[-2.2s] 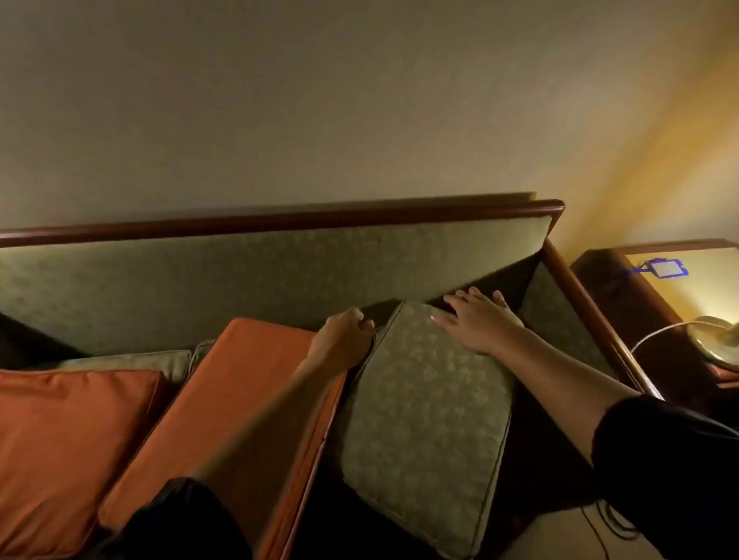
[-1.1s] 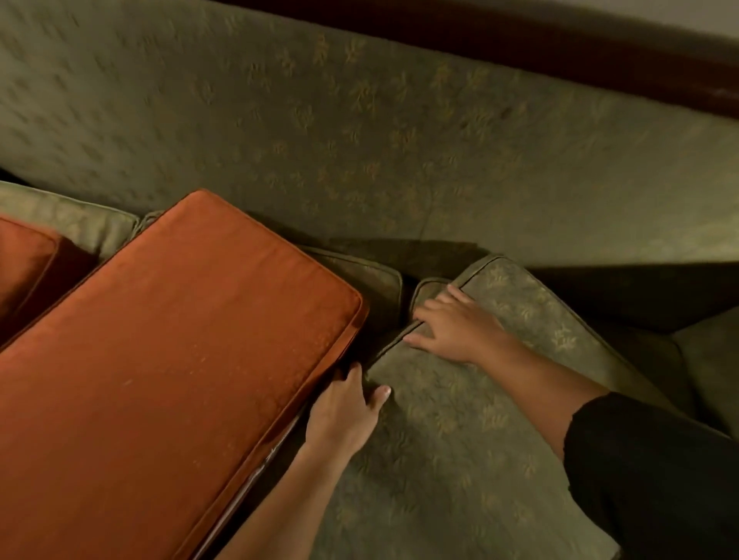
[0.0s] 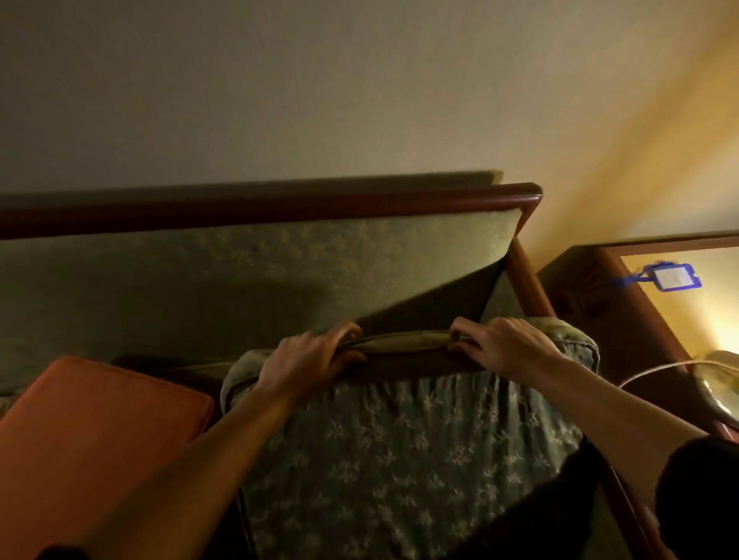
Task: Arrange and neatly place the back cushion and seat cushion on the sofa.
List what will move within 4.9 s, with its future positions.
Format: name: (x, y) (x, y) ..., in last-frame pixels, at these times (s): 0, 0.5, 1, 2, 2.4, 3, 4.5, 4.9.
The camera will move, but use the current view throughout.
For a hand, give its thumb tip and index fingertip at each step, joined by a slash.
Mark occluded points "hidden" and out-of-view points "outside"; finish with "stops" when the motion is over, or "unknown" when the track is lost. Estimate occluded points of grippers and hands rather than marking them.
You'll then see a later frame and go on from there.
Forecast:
green leaf-patterned back cushion: (416, 445) (398, 319) (395, 301) (402, 299) stops
smooth orange cushion: (92, 456) (92, 456) (92, 456) (92, 456) (92, 456) outside outside outside
left hand: (367, 353)/(361, 329) (359, 285)/(340, 256) (346, 262)/(331, 236) (23, 435)/outside outside outside (200, 476)/(218, 436) (383, 531)/(393, 479)
right hand: (452, 343)/(451, 328) (447, 282)/(456, 258) (428, 251)/(437, 227) (133, 363)/(127, 319) (7, 475)/(20, 435) (83, 414)/(104, 386) (332, 550)/(366, 515) outside

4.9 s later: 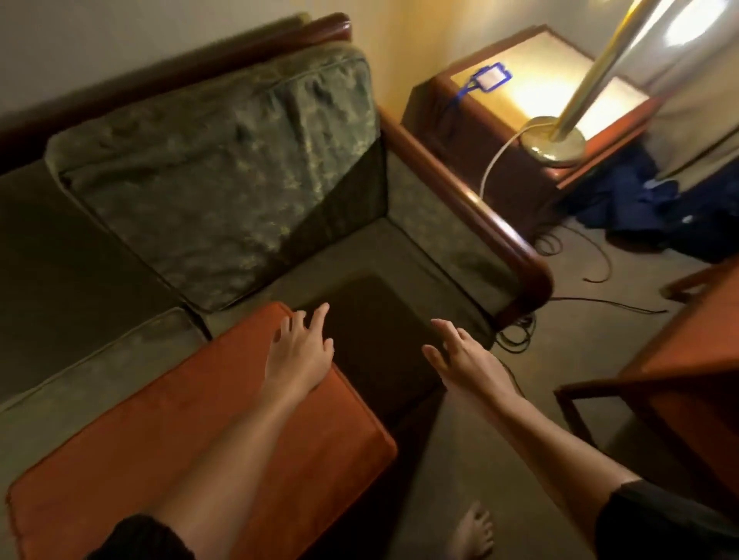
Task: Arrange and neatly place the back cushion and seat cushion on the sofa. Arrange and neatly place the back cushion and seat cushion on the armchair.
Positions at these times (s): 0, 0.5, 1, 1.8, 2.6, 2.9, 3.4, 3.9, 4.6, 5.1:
left hand: (330, 335)/(322, 298) outside outside outside outside outside outside outside unknown
right hand: (426, 344)/(435, 315) outside outside outside outside outside outside outside unknown

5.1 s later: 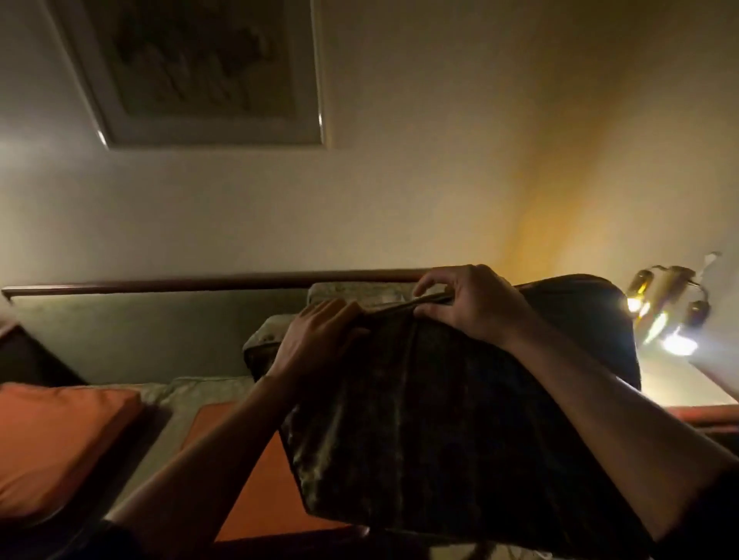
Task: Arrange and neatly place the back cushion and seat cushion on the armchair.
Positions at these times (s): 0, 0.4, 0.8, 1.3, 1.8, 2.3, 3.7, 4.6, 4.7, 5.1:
wrinkled green back cushion: (450, 416) (329, 343) (242, 327) (217, 313) (241, 338) (242, 339) (236, 335) stops
smooth orange cushion: (260, 479) (260, 479) (260, 479) (260, 479) (260, 479) (260, 479) (260, 479) (260, 479) (260, 479) (279, 469)
left hand: (369, 325)/(361, 320) (248, 273)/(243, 280) (187, 254)/(184, 254) (177, 264)/(183, 261) (211, 299)/(211, 297) (210, 301)/(214, 294) (213, 540)/(235, 483) (260, 414)/(262, 397) (264, 404)/(266, 389) (274, 400)/(270, 394)
right hand: (412, 311)/(415, 296) (285, 261)/(289, 253) (219, 248)/(222, 242) (205, 257)/(211, 258) (237, 293)/(239, 295) (244, 310)/(246, 293) (263, 552)/(273, 511) (294, 408)/(303, 398) (302, 397)/(311, 386) (310, 396)/(316, 396)

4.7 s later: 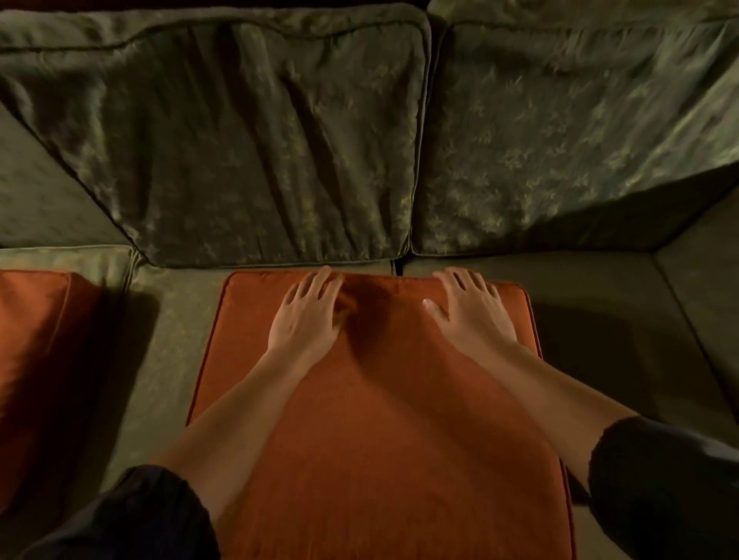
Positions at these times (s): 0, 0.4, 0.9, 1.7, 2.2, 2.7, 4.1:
smooth orange cushion: (381, 416) (380, 395) (392, 432) hidden hidden hidden hidden
left hand: (345, 308)/(338, 273) (356, 291)/(340, 273) (380, 318)/(370, 297) unknown
right hand: (426, 298)/(437, 270) (429, 286)/(431, 279) (470, 323)/(471, 312) unknown

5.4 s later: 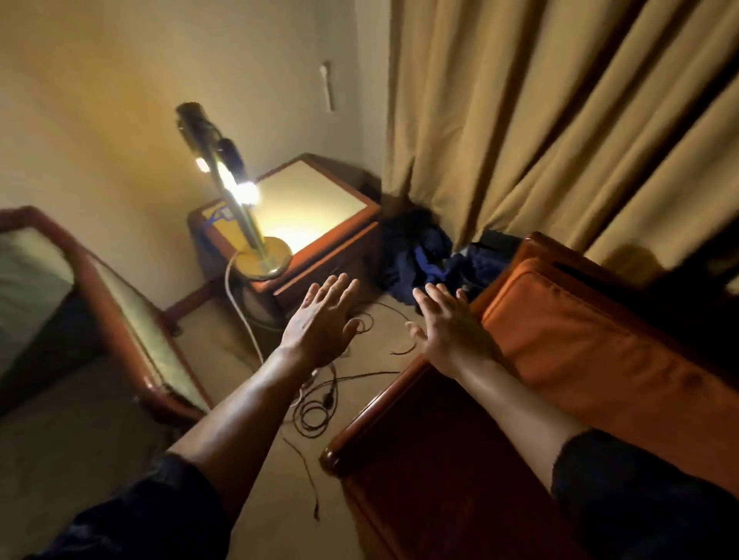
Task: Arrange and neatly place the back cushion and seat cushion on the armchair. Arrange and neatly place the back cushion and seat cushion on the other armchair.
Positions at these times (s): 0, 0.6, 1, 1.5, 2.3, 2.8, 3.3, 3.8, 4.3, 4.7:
left hand: (356, 319)/(354, 279) outside outside unknown
right hand: (409, 324)/(417, 291) outside outside outside unknown

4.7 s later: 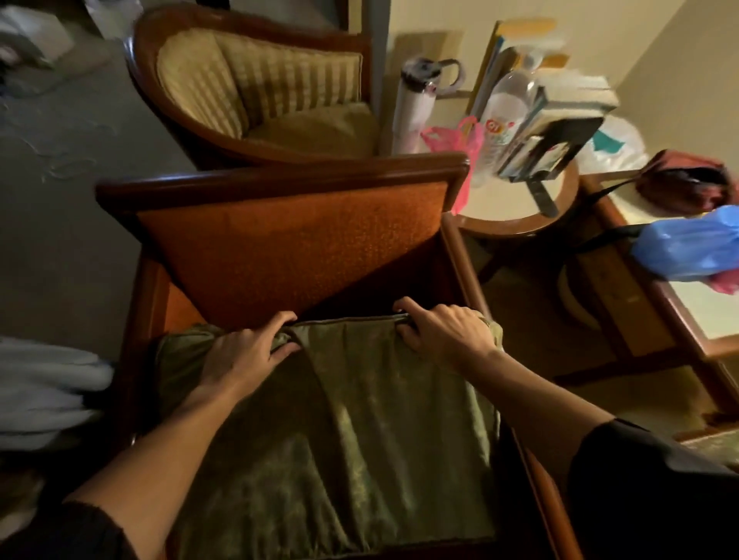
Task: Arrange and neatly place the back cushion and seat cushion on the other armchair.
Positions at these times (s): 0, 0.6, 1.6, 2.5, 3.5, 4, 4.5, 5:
green back cushion: (341, 433) hidden outside outside outside stops
left hand: (297, 341)/(291, 312) outside unknown
right hand: (398, 321)/(397, 297) outside unknown

